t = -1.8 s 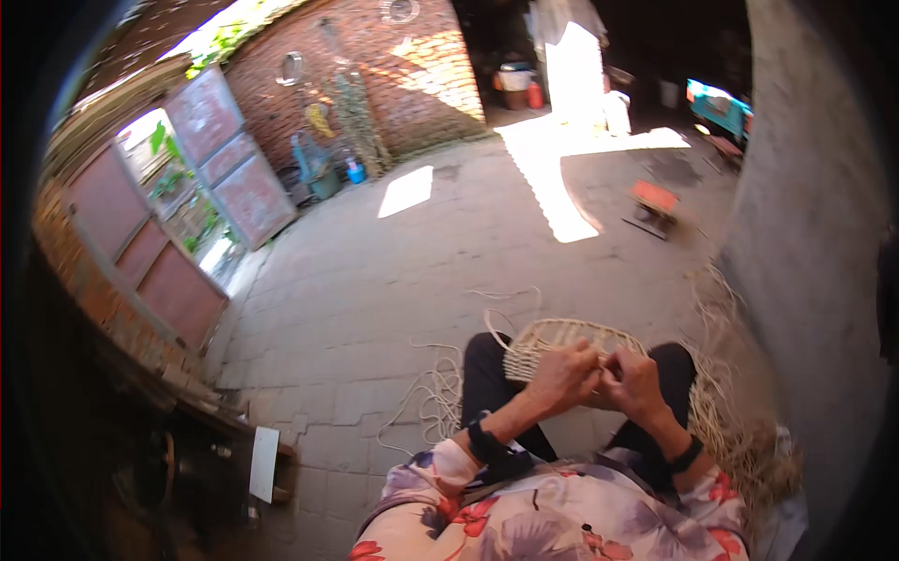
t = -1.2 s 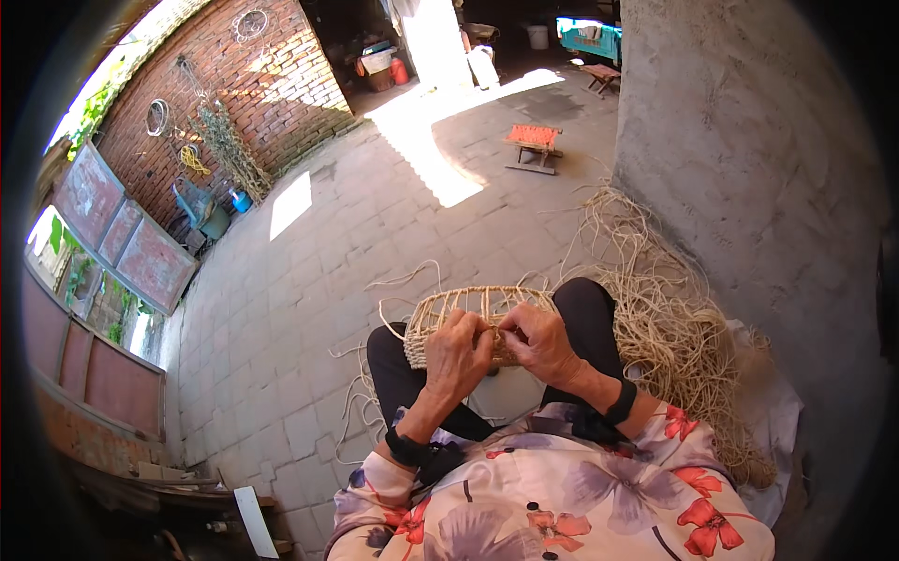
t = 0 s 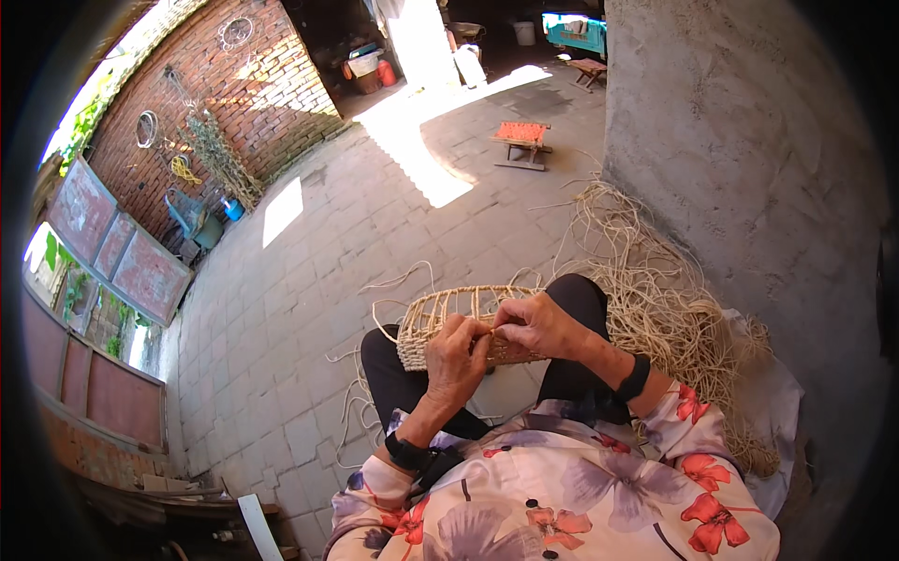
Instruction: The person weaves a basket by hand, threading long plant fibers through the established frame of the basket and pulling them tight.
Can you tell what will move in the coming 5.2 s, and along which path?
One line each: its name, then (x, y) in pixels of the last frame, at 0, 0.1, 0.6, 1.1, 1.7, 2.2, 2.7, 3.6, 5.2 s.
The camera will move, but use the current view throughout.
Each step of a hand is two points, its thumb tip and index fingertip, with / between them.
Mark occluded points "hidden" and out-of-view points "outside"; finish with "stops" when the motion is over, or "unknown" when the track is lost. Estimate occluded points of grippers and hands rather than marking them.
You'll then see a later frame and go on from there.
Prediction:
long plant fiber strand: (493, 331) (494, 331) (491, 321) (490, 323) (490, 320) (497, 315) (474, 320) stops
left hand: (487, 336)/(483, 332) (488, 336)/(483, 332) (486, 330)/(481, 327) (481, 336)/(477, 331) (476, 323)/(478, 315) (461, 328)/(470, 317) (439, 334)/(442, 323) (410, 336)/(410, 345) (451, 339)/(456, 333)
right hand: (501, 330)/(500, 326) (502, 327)/(502, 322) (499, 320)/(498, 308) (499, 336)/(496, 324) (502, 327)/(504, 326) (525, 339)/(531, 332) (506, 330)/(514, 325) (546, 313)/(535, 311) (507, 330)/(497, 321)

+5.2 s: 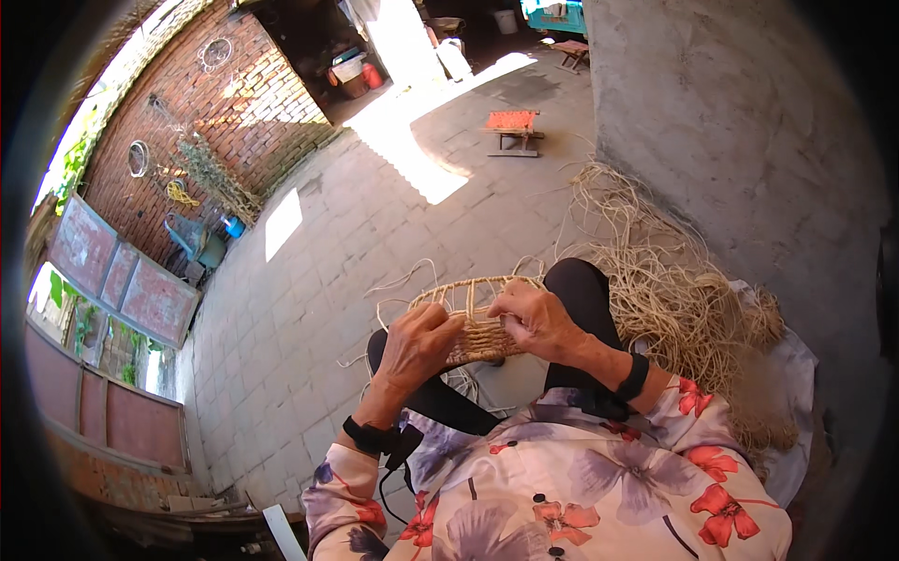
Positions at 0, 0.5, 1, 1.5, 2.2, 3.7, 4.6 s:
long plant fiber strand: (478, 313) (480, 311) (459, 318) (459, 319) (477, 304) (513, 277) (523, 325)
left hand: (450, 336)/(454, 329) (439, 339)/(443, 334) (446, 334)/(446, 328) (445, 334)/(447, 330) (444, 338)/(444, 334) (502, 326)/(501, 325) (484, 327)/(495, 315)
right hand: (506, 323)/(494, 314) (536, 313)/(522, 308) (478, 321)/(475, 316) (473, 328)/(477, 322) (496, 295)/(483, 289) (526, 291)/(526, 281) (540, 323)/(539, 318)

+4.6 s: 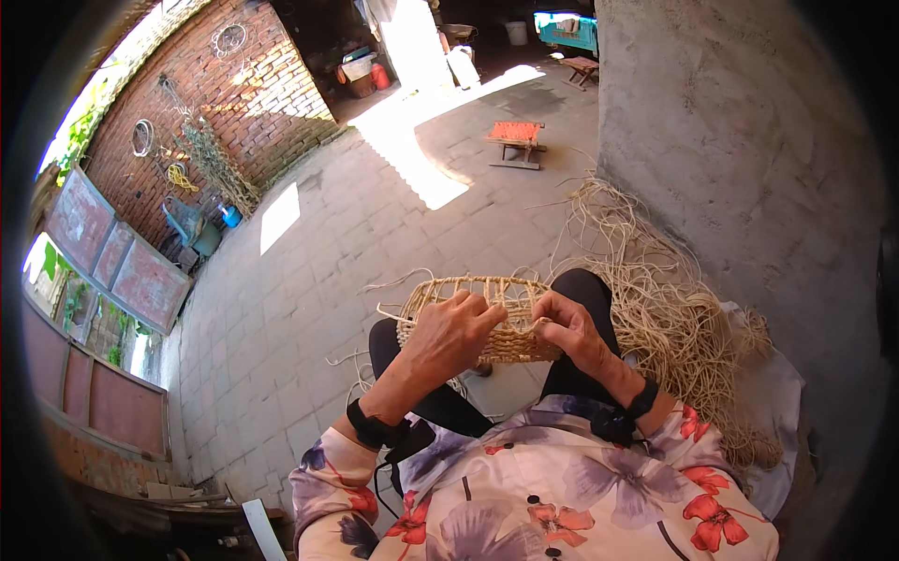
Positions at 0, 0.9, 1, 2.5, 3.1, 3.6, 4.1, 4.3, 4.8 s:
long plant fiber strand: (523, 330) (504, 329) (505, 329) (471, 325) (450, 321) (388, 327) (384, 341) hidden hidden
left hand: (484, 329)/(496, 318) (482, 340)/(475, 333) (483, 338)/(474, 332) (435, 329)/(423, 340) (398, 319)/(404, 312) (362, 333)/(367, 340) (381, 309)/(381, 300) (422, 292)/(424, 286) (446, 294)/(441, 289)
right hand: (539, 328)/(538, 324) (533, 331)/(531, 318) (534, 330)/(532, 318) (516, 329)/(507, 318) (507, 317)/(509, 311) (509, 311)/(506, 307) (498, 268)/(502, 279) (497, 280)/(500, 290) (540, 265)/(538, 260)

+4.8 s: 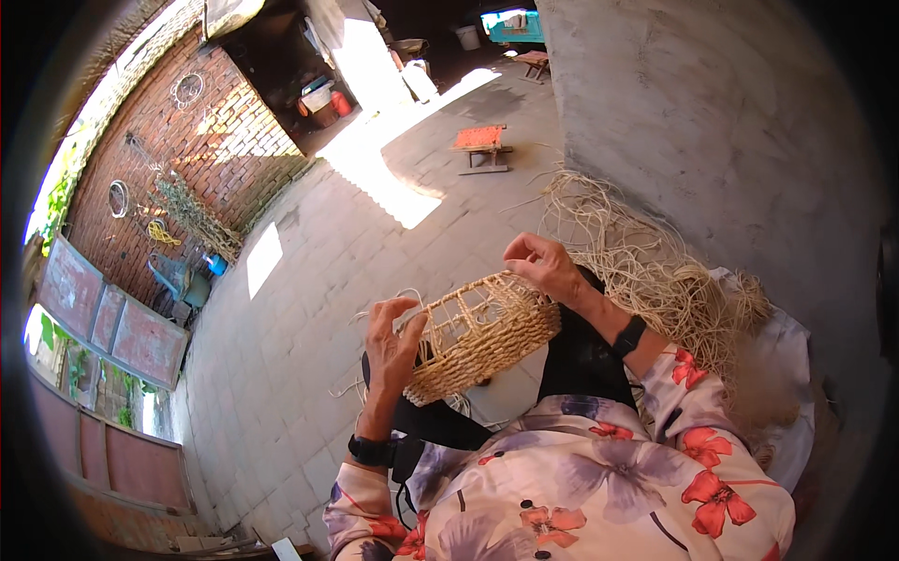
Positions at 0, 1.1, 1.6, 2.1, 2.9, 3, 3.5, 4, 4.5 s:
woven straw basket: (476, 337) (481, 334) (474, 341) (484, 337) (468, 344) (468, 345) (465, 350) (456, 348) (456, 348)
long plant fiber strand: hidden (388, 398) (400, 380) (459, 351) (412, 371) (410, 386) (414, 381) (389, 421) (451, 427)
left hand: (422, 317)/(418, 312) (481, 331)/(479, 322) (424, 311)/(428, 318) (452, 349)/(447, 339) (400, 384)/(395, 373) (412, 389)/(406, 374) (401, 390)/(403, 389) (288, 382)/(290, 371) (439, 328)/(444, 318)
right hand: (511, 272)/(509, 268) (532, 316)/(518, 313) (540, 322)/(525, 322) (555, 319)/(544, 311) (535, 299)/(527, 288) (507, 291)/(498, 280) (462, 299)/(465, 307) (458, 304)/(451, 271) (434, 361)/(396, 308)

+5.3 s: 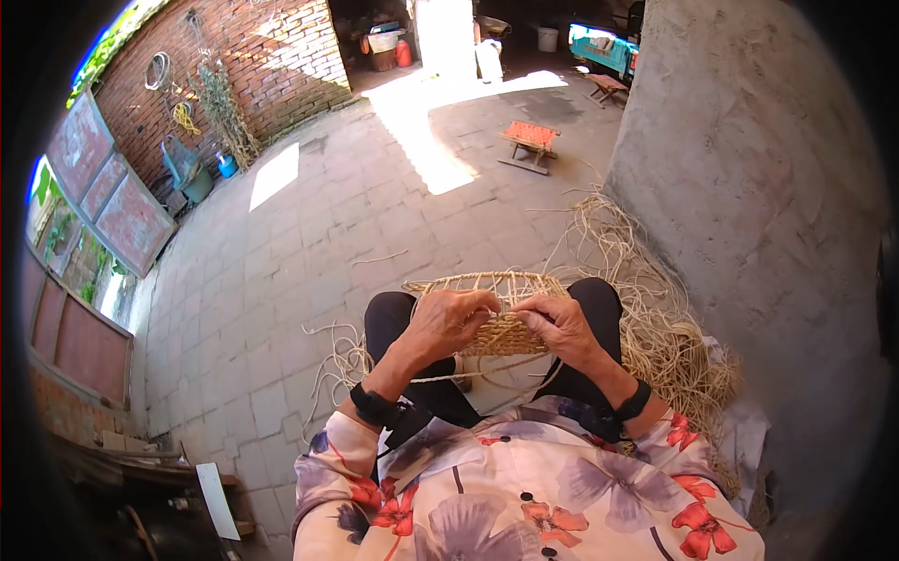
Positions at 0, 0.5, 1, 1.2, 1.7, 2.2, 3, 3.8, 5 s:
long plant fiber strand: (449, 377) (453, 379) (461, 388) (467, 390) (469, 389) (464, 390) (458, 394) (456, 398) (463, 389)
left hand: (485, 316)/(491, 308) (485, 320)/(500, 304) (486, 312)/(508, 301) (484, 314)/(508, 303) (499, 312)/(520, 301) (479, 308)/(499, 297) (432, 317)/(429, 314) (457, 324)/(477, 293) (482, 323)/(509, 301)
right hand: (521, 317)/(514, 315) (513, 330)/(510, 323) (515, 327)/(518, 318) (510, 326)/(514, 320) (509, 321)/(512, 315) (498, 325)/(499, 320) (455, 328)/(444, 310) (492, 331)/(487, 324) (509, 329)/(512, 326)

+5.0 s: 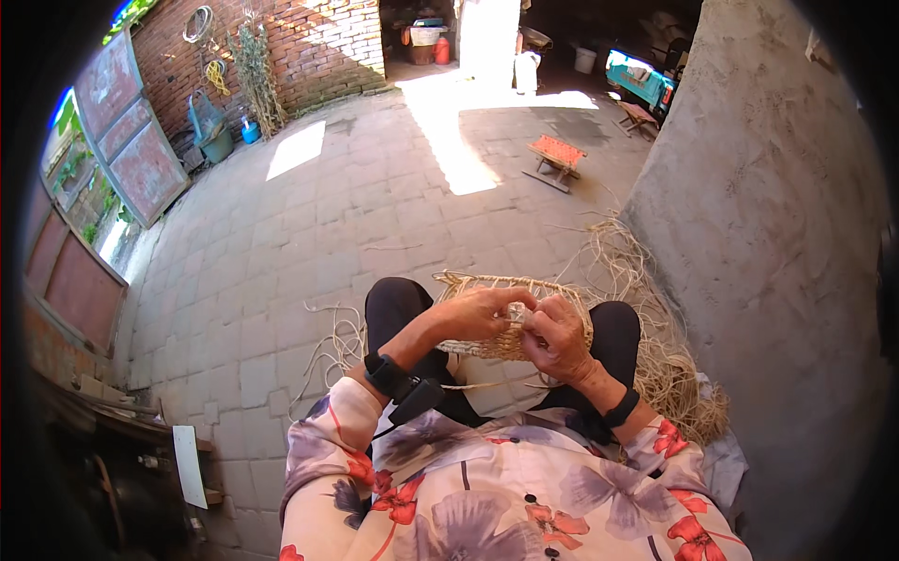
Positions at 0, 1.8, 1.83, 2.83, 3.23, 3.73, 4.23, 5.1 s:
long plant fiber strand: (475, 386) (452, 392) (453, 392) (449, 331) (487, 331) (431, 331) (503, 330) (397, 328)
left hand: (503, 323)/(531, 307) (496, 335)/(494, 325) (496, 334)/(493, 326) (410, 316)/(407, 306) (463, 339)/(455, 335) (247, 329)/(241, 330) (461, 334)/(464, 329) (278, 328)/(279, 314)
right hand: (528, 333)/(532, 330) (516, 331)/(516, 323) (516, 330)/(516, 322) (566, 349)/(573, 350) (581, 344)/(576, 355) (624, 340)/(612, 328) stops

